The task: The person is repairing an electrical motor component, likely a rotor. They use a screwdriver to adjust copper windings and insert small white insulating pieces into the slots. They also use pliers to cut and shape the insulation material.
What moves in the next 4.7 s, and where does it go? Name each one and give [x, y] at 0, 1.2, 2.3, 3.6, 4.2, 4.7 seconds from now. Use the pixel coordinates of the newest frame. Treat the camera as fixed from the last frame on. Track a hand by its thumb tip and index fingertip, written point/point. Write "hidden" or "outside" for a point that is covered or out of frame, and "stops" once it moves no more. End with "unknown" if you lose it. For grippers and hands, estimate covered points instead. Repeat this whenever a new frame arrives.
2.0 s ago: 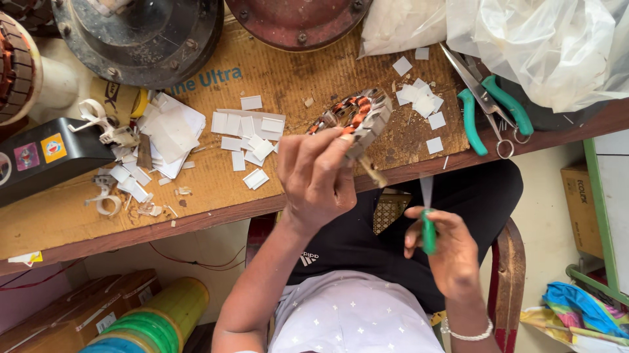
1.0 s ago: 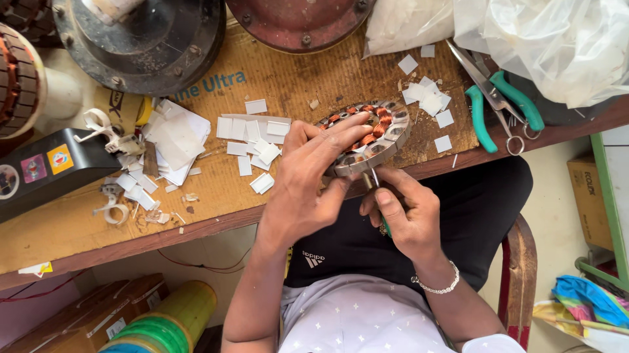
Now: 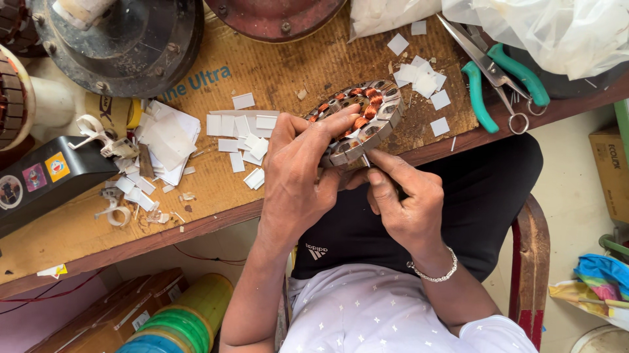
round motor stator with copper windings: [356, 124] [354, 128] [338, 128] [343, 137] stops
green-handled screwdriver: [371, 173] hidden [335, 58] stops
small folded white insulation piece: hidden hidden hidden [382, 215] [385, 211] [400, 208]
left hand: [332, 164]/[351, 113] [344, 170]/[347, 118] [340, 169]/[335, 123] [382, 220]/[378, 205] [375, 210]/[378, 213] [391, 219]/[388, 205]
right hand: [371, 170]/[367, 146] [452, 139]/[451, 121] outside [392, 213]/[422, 175] [390, 223]/[394, 216] [409, 205]/[409, 202]

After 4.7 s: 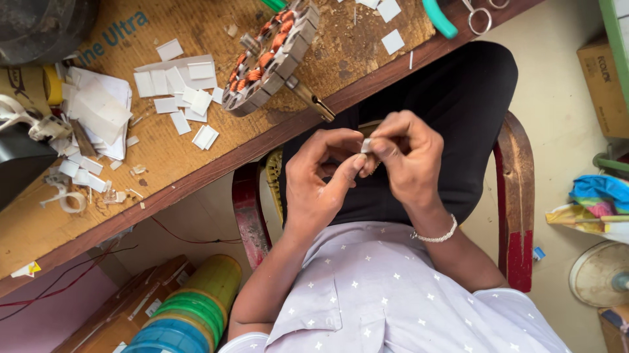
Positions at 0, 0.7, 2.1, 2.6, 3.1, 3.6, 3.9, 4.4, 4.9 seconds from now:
round motor stator with copper windings: [273, 61] [273, 61] [271, 16] [276, 27] [282, 40] [276, 48] [280, 43] [307, 51] [309, 54]
small folded white insulation piece: [367, 146] [411, 110] [311, 66] [329, 39] [309, 45] [309, 51] [313, 46] [313, 63] [313, 70]
left hand: [357, 159]/[354, 144] [289, 128]/[264, 115] [286, 34]/outside [288, 41]/outside [297, 52]/[287, 6] [295, 80]/[292, 1] [289, 62]/[293, 10] [304, 85]/[303, 36] [310, 85]/[303, 40]
right hand: [375, 140]/[377, 140] [417, 117]/[415, 101] [309, 60]/[323, 52] [327, 41]/[338, 27] [330, 44]/[309, 32] [324, 47]/[312, 36] [326, 50]/[323, 37] [341, 62]/[319, 54] [348, 78]/[313, 62]

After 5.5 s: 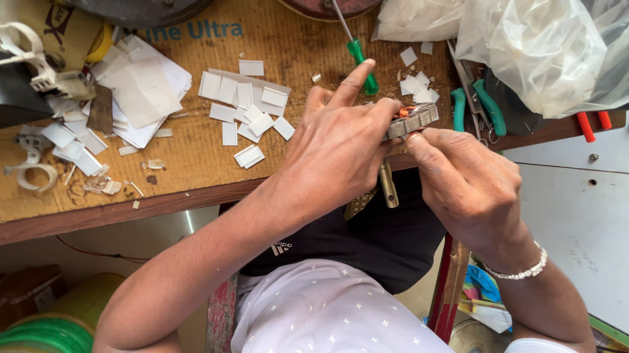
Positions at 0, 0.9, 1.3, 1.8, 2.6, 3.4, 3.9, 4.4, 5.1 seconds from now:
round motor stator with copper windings: [395, 123] [407, 124] [409, 123] [409, 122] [407, 125] [412, 127] [414, 124] [416, 121] [422, 121]
small folded white insulation piece: [405, 138] [417, 139] [417, 141] [421, 142] [414, 141] [414, 142] hidden hidden hidden
left hand: [382, 140]/[386, 112] [380, 138]/[382, 121] [378, 138]/[380, 121] [383, 141]/[383, 121] [380, 143]/[398, 114] [376, 132]/[379, 132] [375, 133]/[378, 130] [380, 133]/[382, 125] [391, 139]/[390, 122]
right hand: [427, 146]/[413, 132] [424, 135]/[427, 135] [427, 139]/[427, 133] [427, 132]/[427, 130] [420, 145]/[433, 140] [429, 154]/[424, 141] [426, 150]/[418, 135] [439, 138]/[425, 128] [433, 137]/[424, 132]

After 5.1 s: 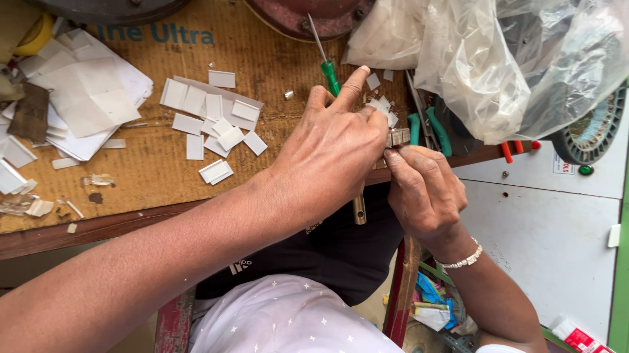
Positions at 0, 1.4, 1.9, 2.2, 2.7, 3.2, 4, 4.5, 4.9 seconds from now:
round motor stator with copper windings: [391, 137] [353, 153] [350, 151] [351, 149] [348, 147] [345, 144] [343, 130] [365, 123] [357, 119]
left hand: [361, 153]/[362, 137] [327, 168]/[358, 137] [344, 179]/[342, 137] [350, 177]/[346, 142] [350, 170]/[344, 146] [347, 167]/[345, 142] [337, 157]/[348, 131] [357, 144]/[363, 108] [357, 138]/[368, 99]
right hand: [400, 153]/[394, 148] [357, 170]/[374, 136] [360, 187]/[370, 140] [355, 178]/[364, 141] [350, 169]/[363, 138] [351, 166]/[365, 132] [353, 152]/[360, 131] [380, 155]/[401, 138] [371, 132]/[373, 133]

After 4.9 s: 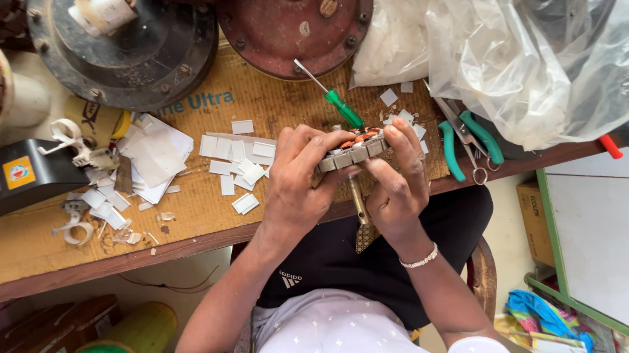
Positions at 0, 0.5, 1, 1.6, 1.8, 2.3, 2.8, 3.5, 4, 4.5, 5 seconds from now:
round motor stator with copper windings: [352, 150] [349, 155] [351, 184] [348, 182] [347, 180] [349, 181] [361, 190] [354, 178] [358, 194] [364, 179] [364, 170]
green-handled screwdriver: [332, 97] [332, 97] [373, 79] [406, 193] [411, 189] [418, 186] [415, 172] [410, 177] [420, 197] [474, 207] [454, 206]
left hand: [353, 168]/[350, 133] [338, 187]/[350, 151] [338, 211]/[346, 176] [357, 215]/[354, 187] [355, 212]/[358, 189] [338, 204]/[365, 195] [366, 203]/[377, 181] [354, 193]/[365, 185] [359, 207]/[361, 184] [349, 200]/[356, 184] [354, 198]/[354, 170]
right hand: [377, 159]/[371, 161] [413, 164]/[418, 170] [353, 97]/[353, 66] [391, 211]/[404, 194] [389, 207]/[406, 188] [401, 207]/[417, 184] [405, 203]/[418, 179] [395, 200]/[413, 172] [432, 229]/[414, 200] [491, 220]/[486, 197] [446, 239]/[462, 205]

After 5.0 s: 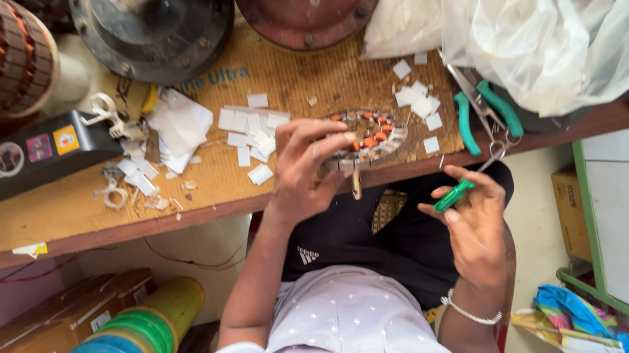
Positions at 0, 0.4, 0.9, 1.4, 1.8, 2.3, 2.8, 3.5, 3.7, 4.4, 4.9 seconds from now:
round motor stator with copper windings: [362, 139] [360, 137] [360, 136] [362, 135] [360, 135] [359, 134] [360, 134] [365, 134] [374, 136] [372, 138] [375, 143]
green-handled screwdriver: [466, 184] [481, 200] [519, 203] [452, 178] [557, 170] [543, 148] [574, 192] [486, 192] [471, 202] [433, 169] [434, 188]
left hand: [353, 168]/[350, 138] [345, 168]/[348, 138] [358, 166]/[355, 136] [359, 166]/[355, 136] [357, 165]/[358, 143] [350, 168]/[354, 141] [357, 168]/[358, 137] [371, 164]/[345, 125] [371, 166]/[364, 131] [371, 169]/[368, 139] [367, 174]/[385, 153]
right hand: [451, 215]/[470, 181] [504, 228]/[490, 203] [529, 206]/outside [460, 189]/[553, 169] [597, 199]/[607, 162] [535, 166]/[545, 166] [565, 196]/[557, 201] [499, 187]/[522, 198] [478, 223]/[484, 192] [444, 195]/[517, 148] [467, 212]/[473, 207]

